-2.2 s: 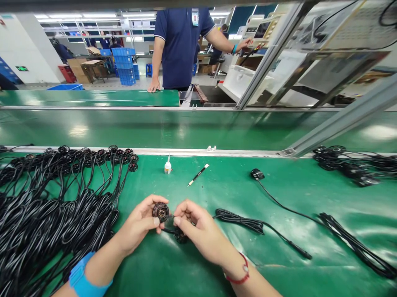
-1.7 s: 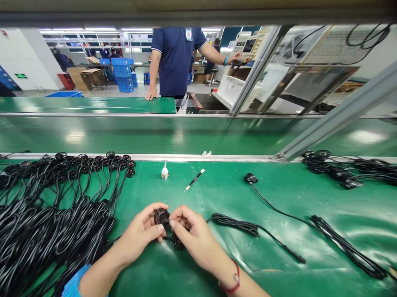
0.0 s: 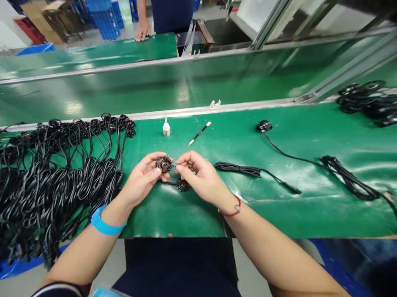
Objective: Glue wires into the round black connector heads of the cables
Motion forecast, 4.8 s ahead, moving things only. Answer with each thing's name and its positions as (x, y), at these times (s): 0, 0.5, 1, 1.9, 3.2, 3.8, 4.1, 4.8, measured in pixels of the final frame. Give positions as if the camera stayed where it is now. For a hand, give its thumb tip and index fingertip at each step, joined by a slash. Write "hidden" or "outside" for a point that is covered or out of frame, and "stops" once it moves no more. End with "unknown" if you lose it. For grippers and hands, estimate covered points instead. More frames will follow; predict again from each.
round black connector head with cable: (164, 164) (163, 172) (163, 173) (166, 169) (165, 168) (167, 172) stops
left hand: (162, 169)/(164, 156) (159, 160)/(172, 170) (160, 159)/(169, 175) (166, 167)/(170, 163) (163, 164)/(171, 160) (165, 167)/(174, 167) (168, 169)/(175, 169) (166, 168)/(175, 170)
right hand: (178, 167)/(178, 166) (177, 174)/(175, 177) (177, 174)/(165, 170) (176, 175)/(169, 174) (174, 176)/(170, 171) (176, 175)/(180, 178) (176, 176)/(182, 178) (178, 174)/(171, 178)

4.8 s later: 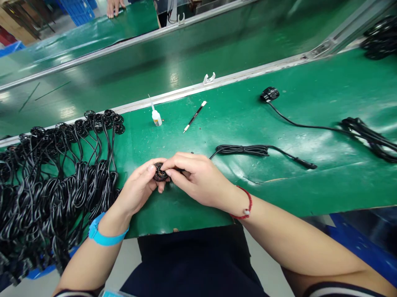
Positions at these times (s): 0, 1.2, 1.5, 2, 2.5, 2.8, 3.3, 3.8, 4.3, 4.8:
round black connector head with cable: (160, 172) (159, 166) (160, 167) (157, 162) (160, 164) (159, 164) (159, 163) (159, 165) (159, 165) (157, 161)
left hand: (156, 164)/(169, 164) (166, 172)/(161, 158) (166, 173)/(163, 157) (163, 167)/(159, 152) (165, 170)/(163, 152) (164, 170)/(162, 150) (164, 168)/(161, 151) (163, 171)/(162, 154) (164, 170)/(164, 156) (161, 167)/(158, 153)
right hand: (171, 169)/(164, 174) (172, 163)/(170, 167) (171, 166)/(172, 170) (170, 165)/(170, 165) (175, 168)/(178, 172) (174, 169)/(176, 174) (171, 163)/(171, 169) stops

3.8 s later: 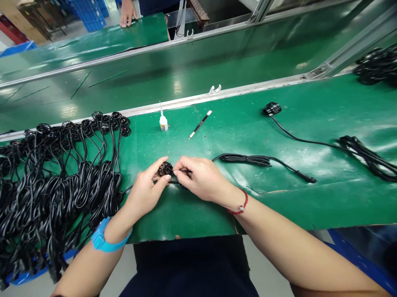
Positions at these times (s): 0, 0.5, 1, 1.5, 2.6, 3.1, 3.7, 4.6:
round black connector head with cable: (165, 169) (165, 169) (163, 165) (166, 170) (165, 170) (163, 171) (159, 175) (166, 176)
left hand: (169, 176)/(168, 158) (170, 175)/(170, 160) (168, 172)/(165, 157) (169, 176)/(170, 159) (168, 176)/(168, 160) (168, 174)/(169, 164) (163, 178)/(165, 171) (169, 182)/(169, 169)
right hand: (178, 171)/(178, 175) (177, 170)/(177, 175) (179, 170)/(179, 174) (178, 173)/(180, 178) (178, 171)/(179, 176) (174, 171)/(175, 178) (171, 181)/(173, 185) (175, 173)/(181, 182)

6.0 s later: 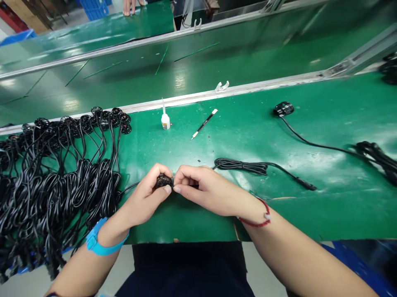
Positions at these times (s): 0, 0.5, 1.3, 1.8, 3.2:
round black connector head with cable: (164, 181) (163, 181) (161, 178) (149, 168) (149, 168)
small white glue bottle: (166, 120) (166, 120) (166, 120) (166, 120) (158, 114)
left hand: (168, 185)/(170, 182) (168, 190)/(167, 174) (165, 178)/(167, 174) (154, 167)/(154, 161) (154, 168)/(154, 163)
right hand: (176, 186)/(179, 191) (176, 180)/(177, 186) (173, 181)/(173, 184) (174, 163)/(170, 164) (154, 125)/(153, 120)

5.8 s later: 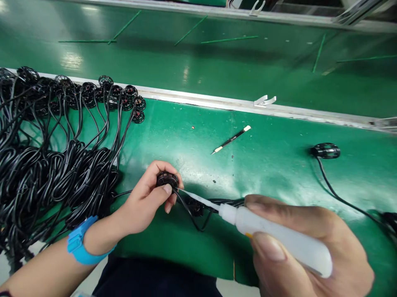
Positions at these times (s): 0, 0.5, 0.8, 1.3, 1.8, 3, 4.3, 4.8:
round black connector head with cable: (167, 181) (167, 181) (167, 181) (167, 181) (167, 181) (167, 179) (157, 184) (168, 192)
small white glue bottle: (276, 238) (280, 238) (281, 239) (281, 239) (280, 239) hidden (181, 134) (181, 134)
left hand: (170, 183)/(174, 177) (171, 183)/(174, 177) (171, 183)/(174, 178) (171, 183)/(174, 179) (171, 183)/(175, 178) (171, 182)/(174, 176) (164, 189)/(166, 177) (171, 194)/(176, 186)

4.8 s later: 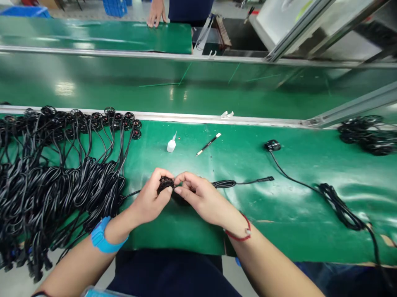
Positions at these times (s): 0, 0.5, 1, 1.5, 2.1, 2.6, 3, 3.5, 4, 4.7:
round black connector head with cable: (166, 184) (168, 184) (166, 184) (167, 185) (167, 188) (171, 198) (170, 192) (167, 187) (168, 189) (169, 192)
thin black tool with white ends: (209, 144) (209, 144) (209, 144) (209, 144) (209, 144) (204, 154) (222, 177) (204, 204) (195, 207) (231, 197)
left hand: (168, 186)/(171, 179) (171, 189)/(173, 184) (176, 187)/(171, 182) (171, 194)/(169, 179) (175, 196)/(172, 184) (179, 207)/(176, 191) (177, 200)/(175, 187) (173, 194)/(171, 182) (175, 196)/(172, 188) (174, 198)/(171, 186)
right hand: (175, 188)/(175, 188) (176, 191)/(181, 195) (176, 190)/(177, 189) (174, 190)/(176, 187) (201, 160)/(196, 153) (206, 157)/(202, 156) (225, 171)/(229, 171) (201, 207)/(196, 205) (189, 207)/(184, 207) (233, 201)/(238, 194)

